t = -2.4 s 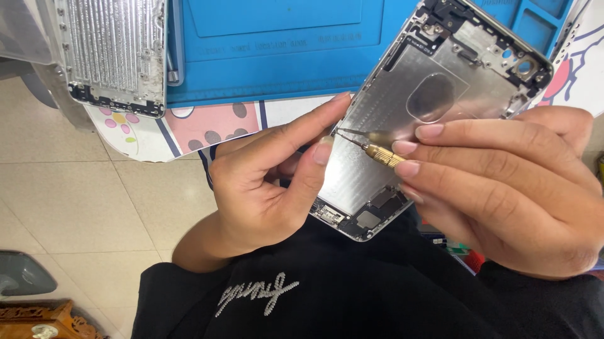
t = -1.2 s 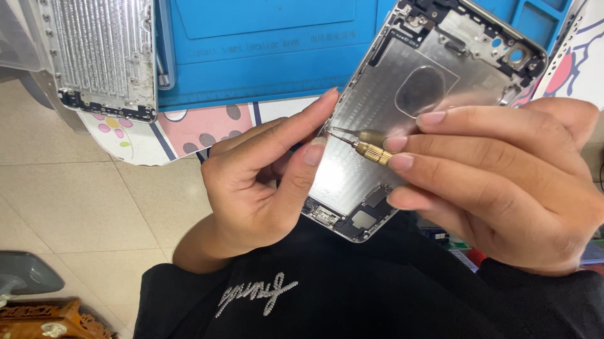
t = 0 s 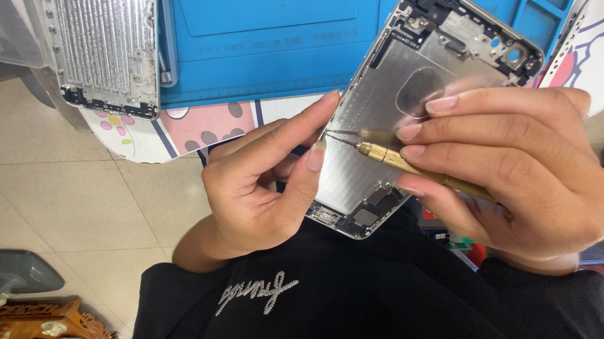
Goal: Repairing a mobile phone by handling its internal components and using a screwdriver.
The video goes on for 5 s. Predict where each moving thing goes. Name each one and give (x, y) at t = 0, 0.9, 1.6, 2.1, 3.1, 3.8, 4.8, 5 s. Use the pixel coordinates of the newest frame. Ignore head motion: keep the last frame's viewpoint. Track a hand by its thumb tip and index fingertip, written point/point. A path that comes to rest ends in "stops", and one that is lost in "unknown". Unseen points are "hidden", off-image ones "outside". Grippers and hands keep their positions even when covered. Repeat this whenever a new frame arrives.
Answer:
left hand: (322, 149)/(319, 98) (321, 135)/(321, 93) (321, 145)/(319, 98) (328, 150)/(324, 99) (329, 147)/(327, 104) (327, 150)/(323, 108) (332, 150)/(326, 102) (333, 153)/(327, 104)
right hand: (400, 175)/(418, 151) (389, 178)/(417, 145) (398, 176)/(420, 156) (402, 183)/(429, 158) (394, 180)/(418, 149) (397, 175)/(423, 147) (400, 169)/(419, 146) (404, 174)/(419, 152)

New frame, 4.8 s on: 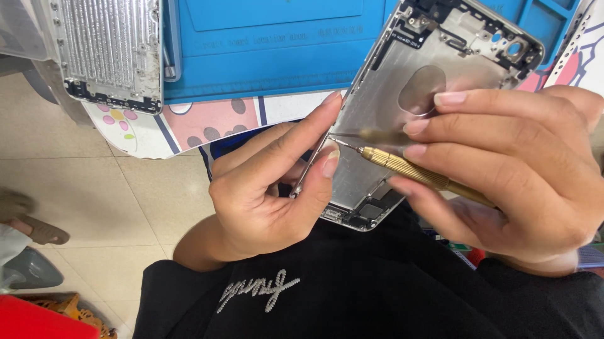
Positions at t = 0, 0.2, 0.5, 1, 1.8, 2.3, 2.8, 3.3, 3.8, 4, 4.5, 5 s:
silver phone back housing: (411, 105) (415, 109) (415, 110) (410, 118) (400, 108) (399, 106) (393, 109) (393, 106) (390, 112) (398, 118) (366, 96) (293, 50)
gold precision screwdriver: (420, 174) (425, 180) (421, 181) (416, 186) (407, 178) (408, 177) (417, 179) (420, 179) (420, 182) (436, 184) (460, 179) (454, 140)
tiny screw: hidden hidden hidden hidden hidden hidden hidden (319, 143) (320, 149) (331, 154) (350, 150) (376, 117)
left hand: (333, 152)/(328, 103) (334, 155)/(330, 105) (337, 155)/(336, 94) (328, 153)/(334, 85) (313, 149)/(323, 79) (310, 149)/(317, 84) (313, 150)/(320, 86) (311, 152)/(318, 90) (312, 153)/(319, 93) (314, 152)/(322, 89) (294, 127)/(297, 69) (256, 81)/(241, 29)
right hand: (401, 172)/(421, 150) (405, 177)/(421, 155) (405, 177)/(418, 156) (398, 179)/(414, 160) (387, 188)/(412, 166) (389, 187)/(415, 164) (388, 183)/(413, 159) (394, 180)/(417, 157) (396, 185)/(417, 161) (418, 192)/(442, 163) (436, 178)/(470, 157) (439, 132)/(460, 122)

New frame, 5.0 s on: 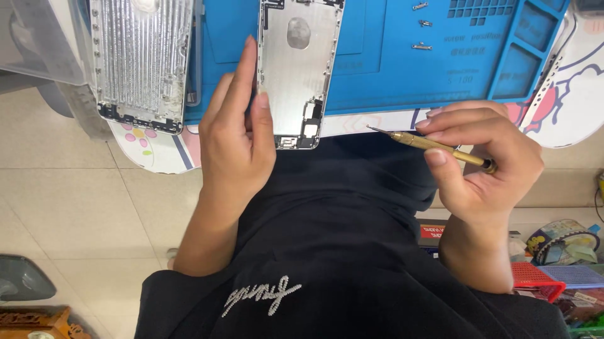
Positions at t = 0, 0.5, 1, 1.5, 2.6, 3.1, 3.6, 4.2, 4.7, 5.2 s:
silver phone back housing: (294, 66) (300, 62) (287, 54) stops
gold precision screwdriver: (438, 148) (446, 142) (438, 168) (435, 179) (460, 192) stops
tiny screw: (368, 126) (377, 112) (364, 161) (366, 186) (366, 194) (365, 191) (367, 191) (367, 196) stops
left hand: (260, 92)/(248, 46) (302, 106)/(255, 48) (335, 152)/(323, 110) (369, 200)/(365, 181) (366, 199)/(361, 180) (368, 197)/(360, 180) (368, 199)/(362, 181) (369, 204)/(361, 187) (367, 198)/(362, 184) (366, 204)/(365, 190)
right hand: (424, 140)/(444, 132) (437, 136)/(456, 129) (432, 161)/(435, 153) (424, 173)/(425, 165) (480, 213)/(447, 183) (470, 213)/(440, 185) (469, 212)/(439, 184) (479, 211)/(446, 186) (480, 220)/(451, 187) (476, 217)/(445, 186)

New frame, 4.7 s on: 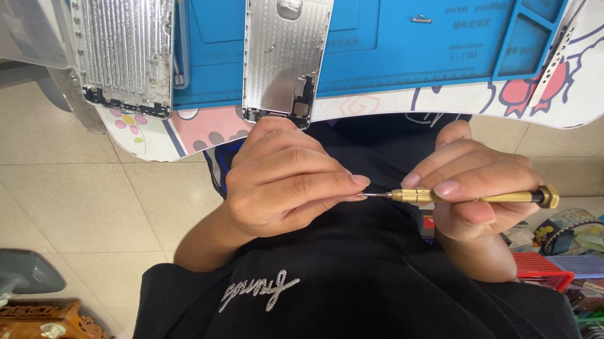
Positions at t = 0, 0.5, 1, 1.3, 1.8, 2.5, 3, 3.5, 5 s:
silver phone back housing: (284, 47) (284, 47) (284, 47) (284, 47) (284, 47) (264, 82) (350, 174) (381, 199) (391, 211)
gold precision screwdriver: (459, 196) (457, 194) (458, 192) (457, 186) (431, 159) (407, 93) (508, 76) (495, 82) (497, 94)
tiny screw: (363, 195) (365, 197) (366, 197) (362, 194) (352, 119) (352, 39) hidden hidden hidden
left hand: (365, 197)/(360, 182) (364, 203)/(363, 189) (369, 204)/(365, 187) (369, 201)/(355, 178) (256, 102)/(240, 89) (293, 134)/(198, 49) (338, 225)/(281, 96) (356, 259)/(343, 149) (327, 189)/(324, 168)
right hand: (480, 220)/(452, 186) (476, 217)/(445, 185) (472, 213)/(443, 182) (475, 207)/(448, 176) (440, 185)/(422, 153) (414, 125)/(399, 95) (538, 158)/(495, 115) (533, 176)/(485, 134) (500, 179)/(475, 151)

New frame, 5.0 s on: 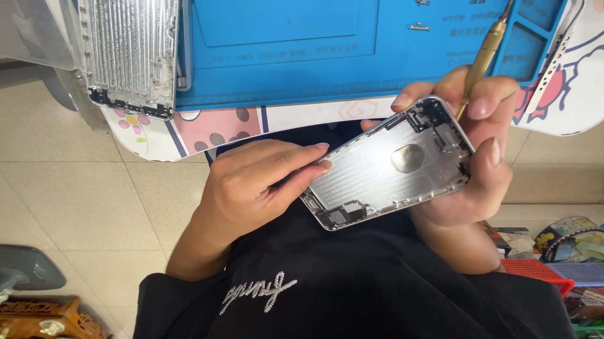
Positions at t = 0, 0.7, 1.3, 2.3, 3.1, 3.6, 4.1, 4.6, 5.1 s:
silver phone back housing: (385, 168) (363, 143) (318, 57) stops
gold precision screwdriver: (481, 62) (446, 49) (434, 72) (413, 169) (415, 181) (417, 184) (416, 182) (415, 180) (457, 124)
tiny screw: hidden hidden hidden (340, 196) (339, 206) (341, 202) (339, 201) (334, 201) (412, 62)
left hand: (325, 168)/(322, 147) (303, 151)/(306, 127) (250, 87)/(262, 66) (339, 195)/(325, 155) (347, 217)/(330, 197) (344, 214)/(328, 194) (343, 216)/(331, 194) (347, 217)/(331, 185) (345, 149)/(275, 57)
right hand: (488, 141)/(464, 121) (477, 100)/(449, 96) (398, 111)/(416, 90) (439, 172)/(405, 169) (445, 184)/(406, 185) (438, 198)/(402, 192) (443, 196)/(403, 189) (442, 191)/(404, 187) (465, 161)/(446, 131)

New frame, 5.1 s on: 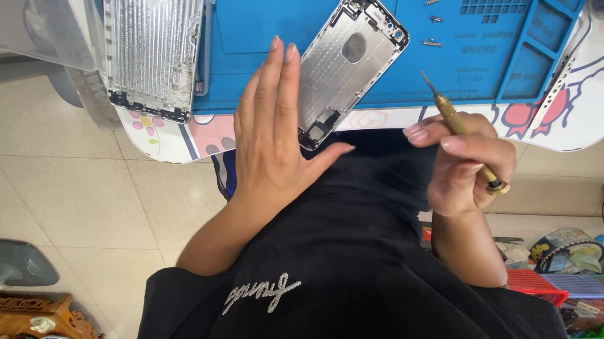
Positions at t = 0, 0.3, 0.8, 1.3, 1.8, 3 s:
silver phone back housing: (338, 73) (331, 84) (380, 154) (393, 160) (391, 159) (379, 161)
gold precision screwdriver: (464, 135) (473, 107) (523, 76) (506, 77) (500, 77) (485, 93)
tiny screw: (422, 72) (456, 37) hidden hidden hidden hidden
left hand: (351, 154)/(288, 62) (327, 142)/(263, 46) (350, 206)/(296, 101) (322, 181)/(321, 133) (324, 152)/(319, 141) (347, 141)/(338, 125)
right hand: (472, 171)/(453, 140) (471, 144)/(459, 121) (547, 119)/(503, 110) (523, 117)/(494, 115) (510, 121)/(486, 117) (478, 137)/(466, 129)

